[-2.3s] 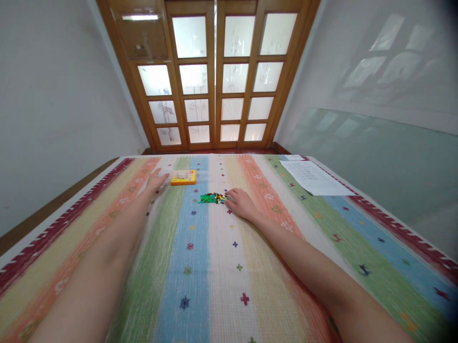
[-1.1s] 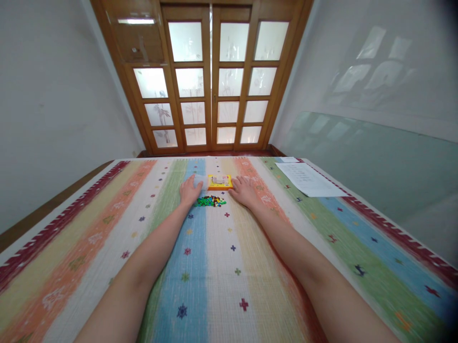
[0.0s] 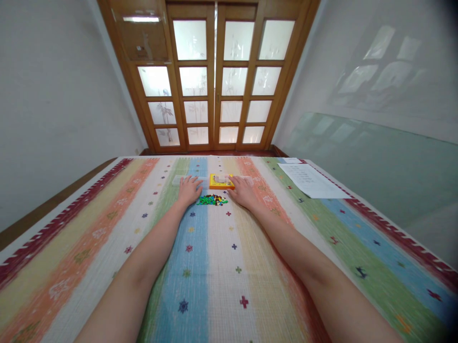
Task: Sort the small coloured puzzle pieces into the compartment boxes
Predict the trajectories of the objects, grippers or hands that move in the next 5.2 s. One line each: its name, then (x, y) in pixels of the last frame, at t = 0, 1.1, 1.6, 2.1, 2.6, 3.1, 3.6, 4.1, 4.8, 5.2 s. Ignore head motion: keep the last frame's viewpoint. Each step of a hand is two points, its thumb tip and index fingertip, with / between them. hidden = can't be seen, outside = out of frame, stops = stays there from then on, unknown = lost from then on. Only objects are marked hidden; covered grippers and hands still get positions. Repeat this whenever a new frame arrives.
clear plastic box: (246, 180) (246, 180) (246, 180) (244, 181) (221, 185) (225, 185) (224, 184) (221, 184) (249, 175) (249, 175)
clear plastic box: (177, 180) (164, 179) (165, 180) (169, 181) stops
left hand: (201, 187)/(203, 182) (176, 182)/(178, 179) (182, 182)/(182, 179) (211, 191)/(214, 188) (222, 194)/(221, 178) (225, 199)/(221, 176) (220, 193)/(216, 175) (219, 191)/(212, 172) (211, 193)/(214, 190) (211, 193)/(213, 188)
right hand: (229, 190)/(229, 177) (205, 183)/(206, 177) (220, 184)/(219, 180) (245, 187)/(245, 179) (226, 194)/(221, 185) (234, 181)/(232, 179) (237, 178)/(237, 175) (226, 191)/(224, 192) (249, 185)/(248, 185) (234, 191)/(233, 187)

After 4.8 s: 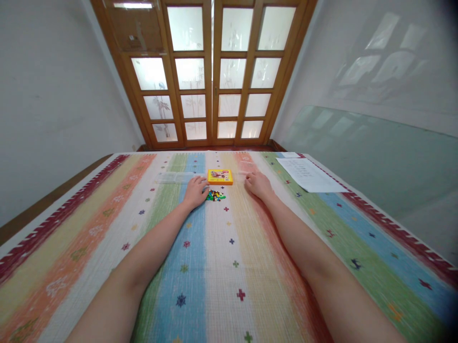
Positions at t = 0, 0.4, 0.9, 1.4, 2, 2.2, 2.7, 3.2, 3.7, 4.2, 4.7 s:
left hand: (209, 189)/(211, 186) (209, 189)/(211, 184) (208, 185)/(210, 182) (210, 185)/(211, 179) (209, 186)/(210, 177) (207, 187)/(209, 181) (212, 190)/(215, 186) (211, 190)/(215, 190) stops
right hand: (247, 180)/(246, 181) (232, 186)/(231, 183) (233, 183)/(232, 182) (233, 184)/(232, 179) (234, 181)/(233, 179) (236, 175)/(236, 177) (237, 174)/(234, 168) (240, 183)/(238, 182) (236, 185)/(233, 180) stops

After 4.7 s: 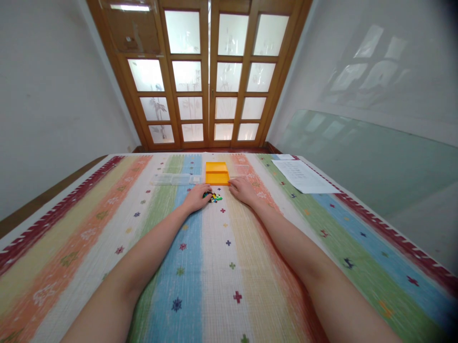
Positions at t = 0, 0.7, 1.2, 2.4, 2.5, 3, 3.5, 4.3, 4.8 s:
clear plastic box: (193, 179) (193, 179) (197, 181) (219, 188) (220, 188) (223, 189) (223, 188) (197, 181) (196, 179)
left hand: (212, 195)/(214, 193) (196, 188)/(199, 177) (198, 187)/(198, 178) (220, 195)/(218, 177) (218, 195)/(219, 177) (217, 193)/(220, 184) (217, 194)/(221, 188) (194, 182)/(196, 182) (193, 185)/(195, 183)
right hand: (231, 188)/(228, 183) (231, 187)/(228, 182) (232, 185)/(228, 182) (230, 181)/(226, 176) (232, 180)/(227, 176) (232, 179)/(228, 176) (234, 177)/(231, 175) (233, 179)/(230, 178) (235, 183)/(233, 182)

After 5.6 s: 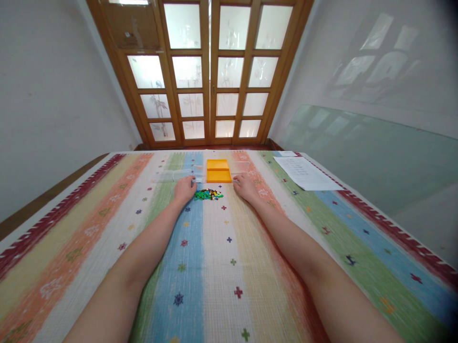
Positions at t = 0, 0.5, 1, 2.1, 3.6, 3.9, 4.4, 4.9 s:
clear plastic box: (178, 175) (178, 175) (178, 175) (178, 175) (181, 177) (189, 176) (214, 183) (214, 185)
left hand: (194, 184)/(195, 179) (195, 184)/(197, 180) (196, 184)/(198, 180) (197, 185)/(197, 179) (183, 184)/(181, 172) (191, 180)/(188, 168) (218, 188)/(211, 173) (220, 191)/(214, 174)
right hand: (236, 183)/(234, 180) (235, 183)/(233, 178) (232, 184)/(230, 183) (232, 184)/(230, 182) (234, 182)/(232, 177) (231, 181)/(228, 177) (221, 188)/(219, 185) (225, 185)/(221, 184)

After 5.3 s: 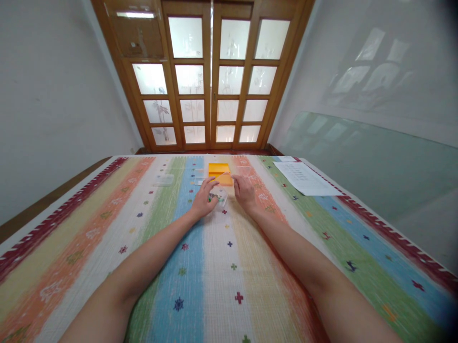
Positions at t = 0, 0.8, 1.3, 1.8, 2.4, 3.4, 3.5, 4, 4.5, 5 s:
clear plastic box: (222, 191) (195, 181) (186, 178) (185, 176) (185, 176) stops
left hand: (214, 198)/(220, 184) (189, 183)/(190, 174) (182, 183)/(180, 177) (182, 183)/(181, 178) (188, 187)/(189, 186) (187, 186)/(187, 182) (188, 187)/(188, 181) (195, 190)/(197, 181) (197, 189)/(195, 177) (197, 189)/(198, 180)
right hand: (236, 181)/(231, 178) (233, 182)/(230, 178) (231, 185)/(228, 181) (229, 187)/(226, 183) (229, 188)/(226, 184) (227, 190)/(224, 189) stops

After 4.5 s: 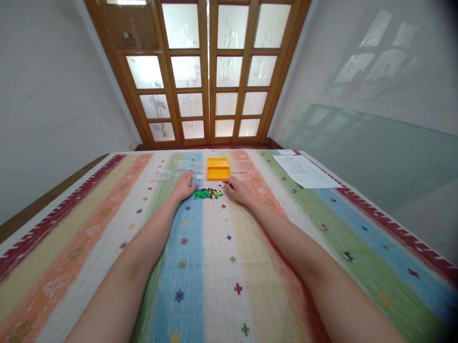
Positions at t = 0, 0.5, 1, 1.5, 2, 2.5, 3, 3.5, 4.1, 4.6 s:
right hand: (226, 185)/(223, 184) (226, 186)/(223, 184) (226, 186)/(223, 184) (226, 186)/(223, 185) (226, 185)/(223, 185) (226, 186)/(222, 185) (232, 180)/(229, 180) (237, 181)/(235, 178) stops

